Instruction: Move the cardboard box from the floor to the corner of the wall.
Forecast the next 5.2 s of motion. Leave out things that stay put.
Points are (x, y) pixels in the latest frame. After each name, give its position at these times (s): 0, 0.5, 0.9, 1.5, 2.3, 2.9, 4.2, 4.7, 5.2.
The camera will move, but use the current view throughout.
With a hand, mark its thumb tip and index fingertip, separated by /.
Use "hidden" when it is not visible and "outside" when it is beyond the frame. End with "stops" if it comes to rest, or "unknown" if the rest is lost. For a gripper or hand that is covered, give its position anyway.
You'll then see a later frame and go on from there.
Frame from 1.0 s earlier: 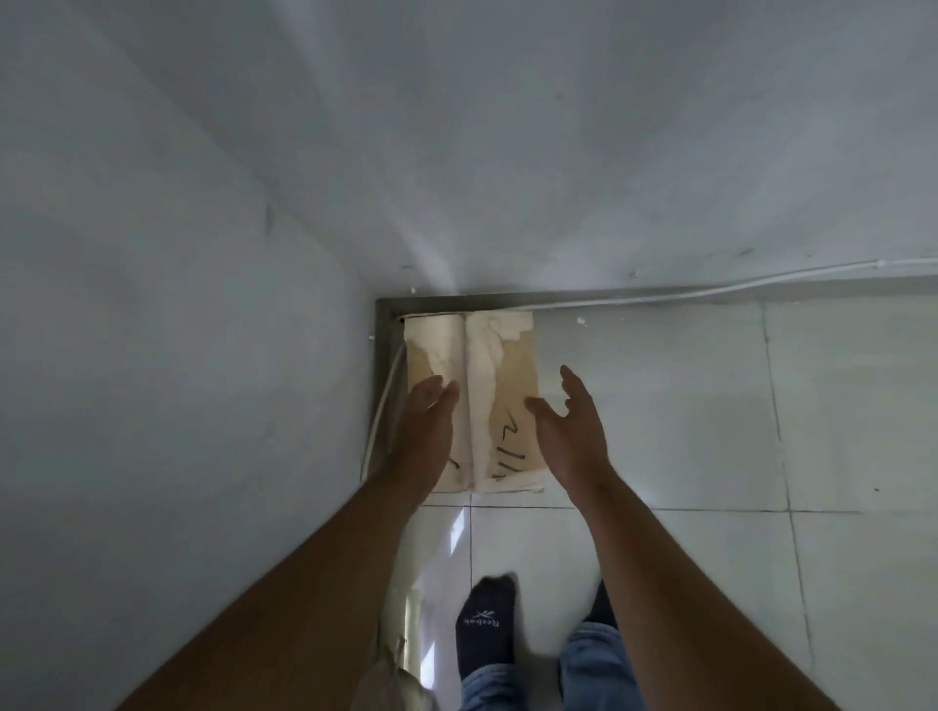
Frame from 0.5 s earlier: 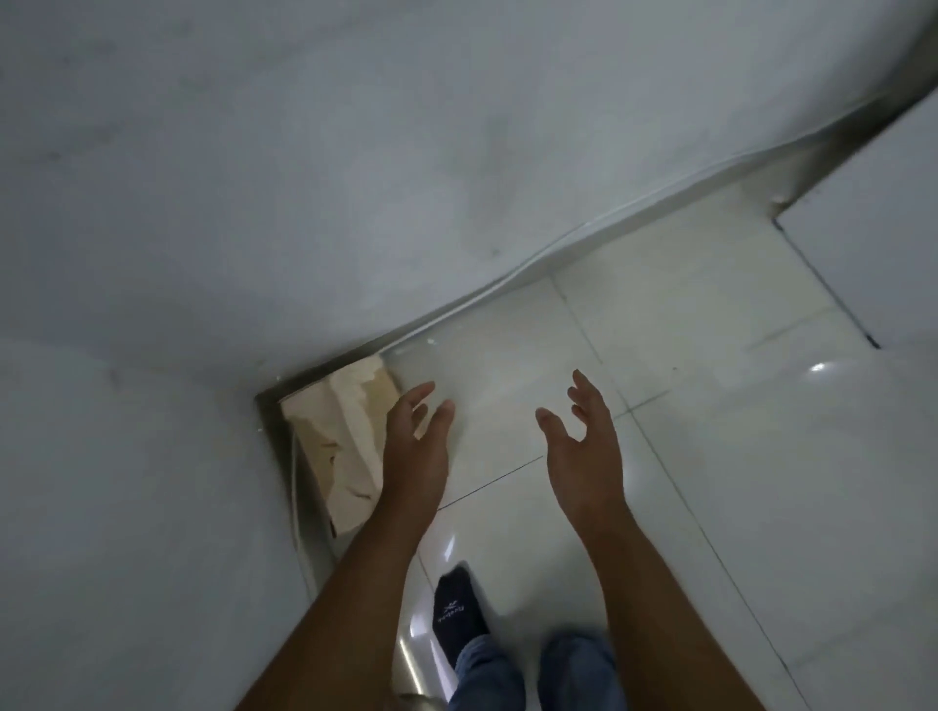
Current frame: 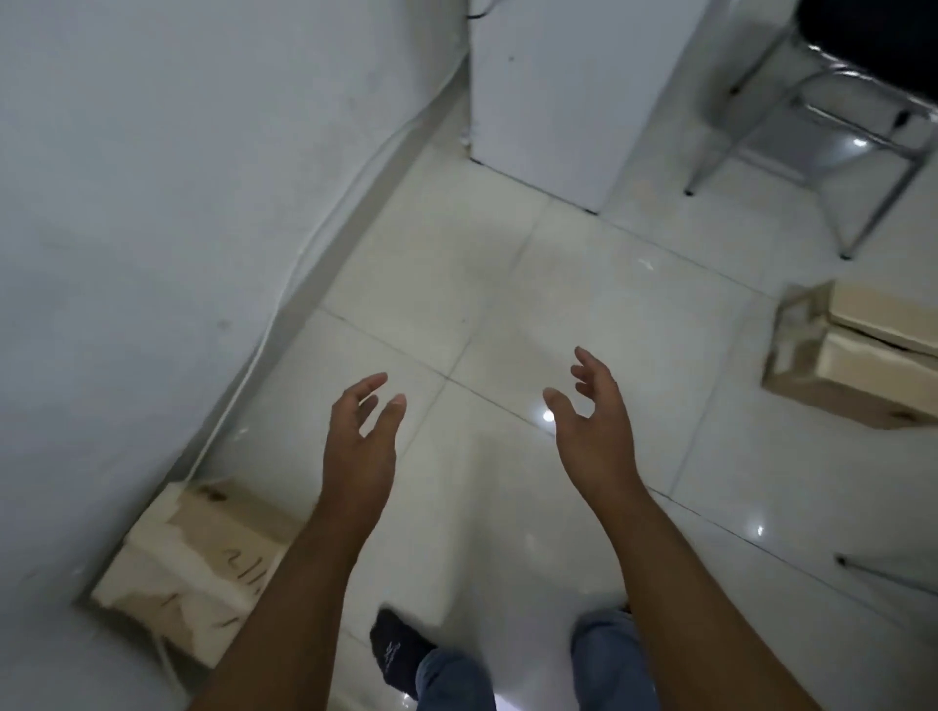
plain cardboard box with torn top seam: (860, 356) (860, 356) (860, 356) (860, 356) (861, 362) (870, 290) (367, 401) (228, 565) (172, 594)
left hand: (397, 396)/(390, 374) (792, 339)/(782, 317) outside outside (888, 311)/(848, 284) (919, 266)/(852, 206) (387, 445)/(260, 526) (219, 613)/outside (171, 637)/outside
right hand: (551, 389)/(577, 349) (903, 412)/(933, 386) outside outside outside outside (381, 321)/(376, 250) (173, 512)/(146, 427) (113, 565)/(85, 490)

